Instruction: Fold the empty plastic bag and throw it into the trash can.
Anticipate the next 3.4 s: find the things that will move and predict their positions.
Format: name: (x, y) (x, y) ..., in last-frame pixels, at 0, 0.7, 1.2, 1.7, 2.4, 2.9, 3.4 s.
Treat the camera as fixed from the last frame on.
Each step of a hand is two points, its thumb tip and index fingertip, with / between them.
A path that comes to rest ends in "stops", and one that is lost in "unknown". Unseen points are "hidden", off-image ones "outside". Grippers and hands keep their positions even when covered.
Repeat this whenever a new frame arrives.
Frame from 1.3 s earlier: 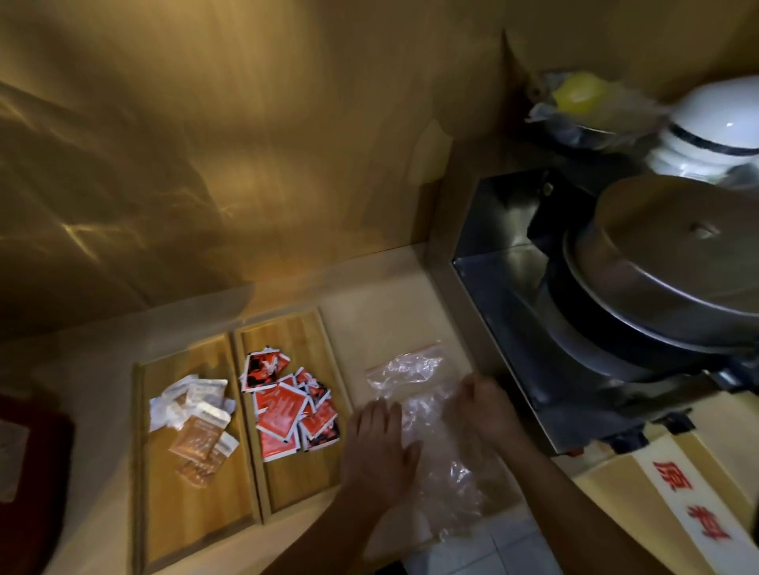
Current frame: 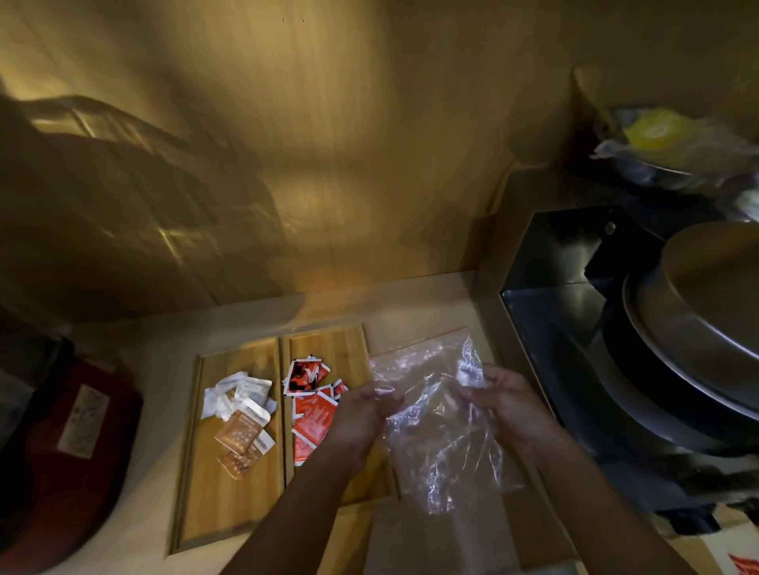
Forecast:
clear plastic zip bag: (441, 421) (425, 400) (429, 407) (425, 440) (381, 456) (233, 555) outside
left hand: (405, 393)/(407, 396) (384, 380)/(397, 381) (391, 388)/(398, 399) (377, 418)/(392, 430) (359, 476)/(341, 416) outside/(211, 567) outside
right hand: (453, 391)/(450, 381) (451, 389)/(446, 385) (453, 392)/(445, 389) (463, 421)/(463, 419) (411, 391)/(393, 380) (257, 561)/(265, 491) outside

